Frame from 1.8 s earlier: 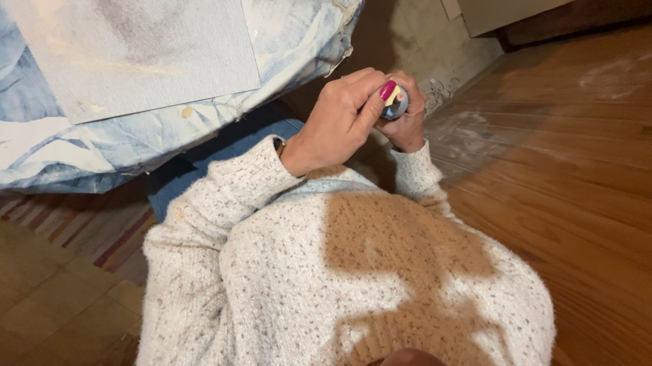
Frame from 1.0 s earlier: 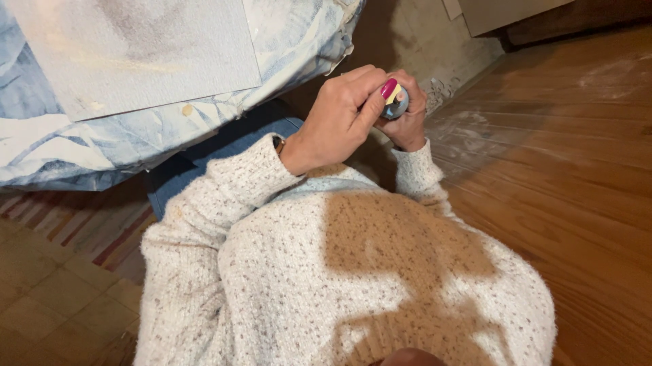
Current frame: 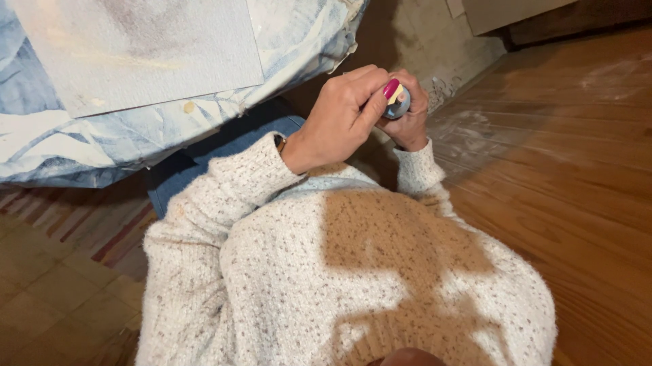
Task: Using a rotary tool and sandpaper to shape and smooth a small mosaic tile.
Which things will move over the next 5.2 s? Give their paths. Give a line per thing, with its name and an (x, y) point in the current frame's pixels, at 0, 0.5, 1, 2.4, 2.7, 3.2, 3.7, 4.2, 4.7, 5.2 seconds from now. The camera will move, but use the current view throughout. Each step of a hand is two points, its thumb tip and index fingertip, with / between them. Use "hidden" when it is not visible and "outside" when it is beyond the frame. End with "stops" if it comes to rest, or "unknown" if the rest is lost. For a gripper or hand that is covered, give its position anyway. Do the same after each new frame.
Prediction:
small pale yellow mosaic tile: (395, 95) (394, 95) (394, 95) (391, 95) (392, 95) (392, 96) (390, 96) (384, 77) (383, 71) (376, 66)
left hand: (390, 93)/(385, 104) (389, 93)/(385, 103) (388, 93)/(384, 103) (384, 96)/(382, 101) (383, 96)/(381, 101) (386, 94)/(389, 100) (388, 92)/(381, 105) (379, 77)/(381, 95) (380, 78)/(387, 89) (375, 79)/(385, 83)

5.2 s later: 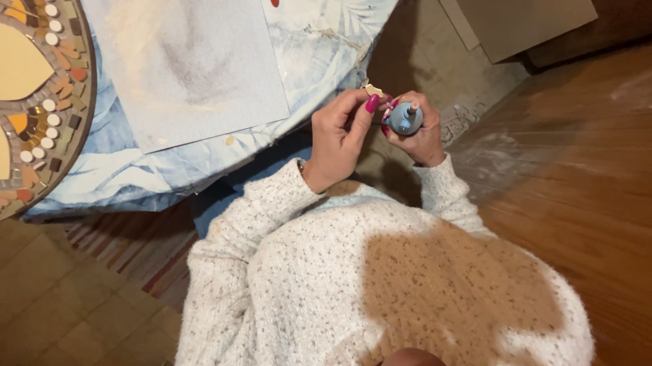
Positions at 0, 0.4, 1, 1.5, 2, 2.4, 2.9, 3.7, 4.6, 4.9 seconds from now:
blue rotary tool: (404, 119) (398, 116) (397, 120) (395, 120) (402, 118) (410, 112) (409, 113) (405, 115) (420, 121) (414, 123)
small pale yellow mosaic tile: (373, 90) (377, 106) (377, 114) (379, 117) (364, 105) (358, 98) (357, 96) (366, 98) (380, 116) (376, 115)
left hand: (372, 101)/(383, 104) (369, 108)/(378, 124) (368, 110)/(372, 132) (373, 117)/(373, 131) (364, 113)/(356, 127) (361, 105)/(359, 88) (333, 85)/(361, 83) (362, 103)/(365, 83) (369, 114)/(368, 108) (375, 121)/(379, 125)
right hand: (383, 126)/(396, 105) (376, 123)/(391, 104) (371, 131)/(386, 107) (371, 135)/(385, 107) (378, 125)/(396, 104) (392, 125)/(406, 96) (388, 127)/(402, 99) (386, 127)/(397, 101) (381, 130)/(413, 100) (375, 132)/(409, 104)

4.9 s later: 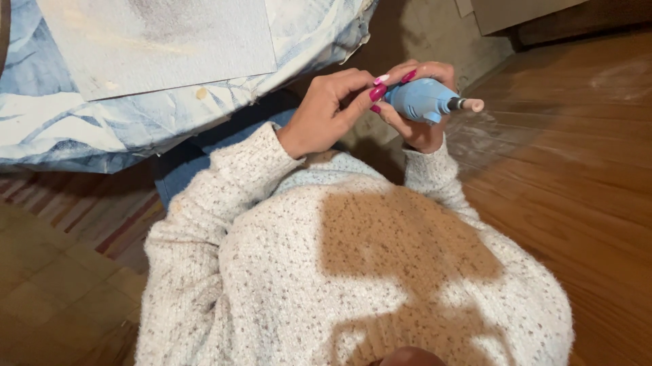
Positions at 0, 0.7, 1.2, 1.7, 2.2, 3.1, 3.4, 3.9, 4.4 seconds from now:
blue rotary tool: (421, 101) (411, 98) (395, 99) stops
left hand: (378, 95)/(382, 100) (371, 78)/(360, 96) (378, 89)/(372, 99) (380, 90)/(373, 100) (379, 89)/(371, 100) stops
right hand: (374, 107)/(418, 78) (380, 101)/(404, 78) (366, 107)/(387, 79) (363, 109)/(382, 83) stops

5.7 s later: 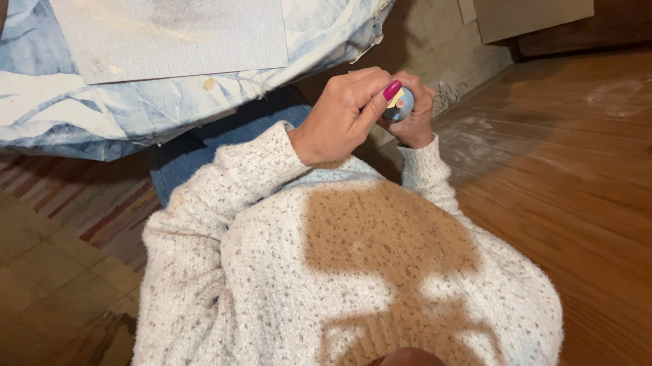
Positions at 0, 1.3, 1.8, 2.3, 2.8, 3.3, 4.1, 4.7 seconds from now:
small pale yellow mosaic tile: (395, 98) (394, 97) (395, 99) (396, 100) (397, 99) (396, 99) (395, 99) (389, 86)
left hand: (392, 93)/(384, 108) (390, 92)/(384, 105) (390, 86)/(383, 113) (392, 86)/(383, 111) (393, 87)/(383, 112) (393, 84)/(382, 111) (391, 86)/(379, 111) (383, 84)/(377, 92)

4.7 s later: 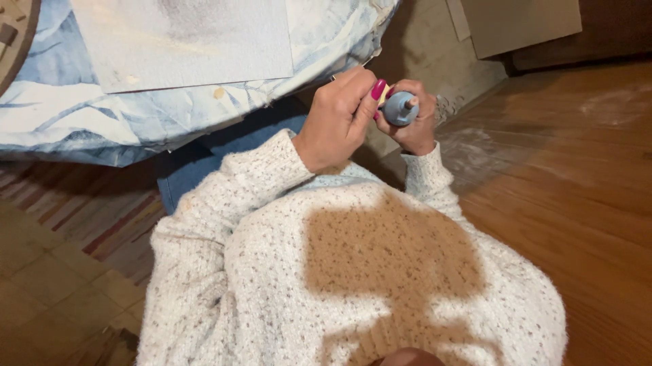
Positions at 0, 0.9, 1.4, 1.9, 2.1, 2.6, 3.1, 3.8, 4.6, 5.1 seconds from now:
blue rotary tool: (400, 109) (399, 103) (430, 57) (432, 45) (453, 48) (421, 37) (396, 2) outside (55, 41) (55, 41)
small pale yellow mosaic tile: (383, 95) (381, 95) (382, 121) (385, 125) hidden hidden hidden (199, 100) (158, 101) (135, 102)
left hand: (378, 93)/(373, 100) (379, 91)/(372, 107) (383, 118)/(376, 134) (385, 120)/(382, 136) (384, 125)/(388, 123) (388, 108)/(396, 95) (380, 124)/(375, 122) (186, 104)/(209, 103) (143, 140)/(157, 117) (147, 140)/(145, 107)
right hand: (377, 115)/(392, 93) (371, 109)/(389, 83) (430, 58)/(433, 7) (421, 69)/outside (415, 78)/outside (390, 71)/outside (409, 49)/outside (376, 5)/outside (158, 100)/(128, 95) (154, 112)/(132, 88)

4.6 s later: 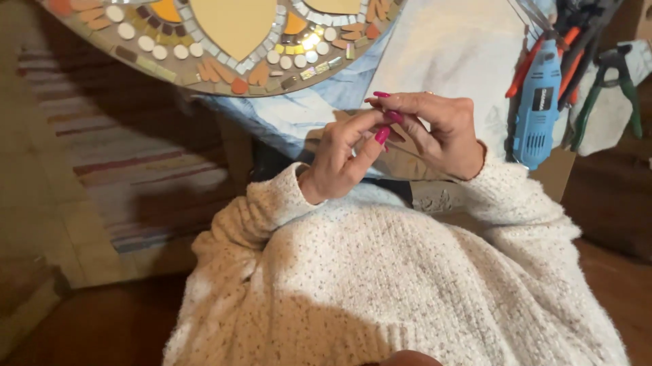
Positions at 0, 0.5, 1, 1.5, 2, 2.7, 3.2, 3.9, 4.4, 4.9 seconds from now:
small pale yellow mosaic tile: (407, 117) (388, 108) (389, 109) (394, 112) (403, 117) (405, 115) (401, 112) (393, 118) hidden hidden
left hand: (384, 132)/(399, 125) (383, 134)/(395, 115) (386, 135)/(396, 121) (392, 136)/(403, 120) (398, 131)/(414, 125) (400, 129)/(413, 132) (387, 129)/(396, 104) (384, 121)/(387, 116) (387, 139)/(382, 118) (382, 173)/(380, 125)
right hand: (392, 115)/(382, 102) (383, 119)/(387, 100) (386, 123)/(387, 102) (389, 131)/(389, 104) (396, 129)/(396, 113) (408, 129)/(403, 113) (411, 116)/(433, 100) (400, 118)/(408, 130) (394, 95)/(405, 98) (373, 82)/(375, 80)

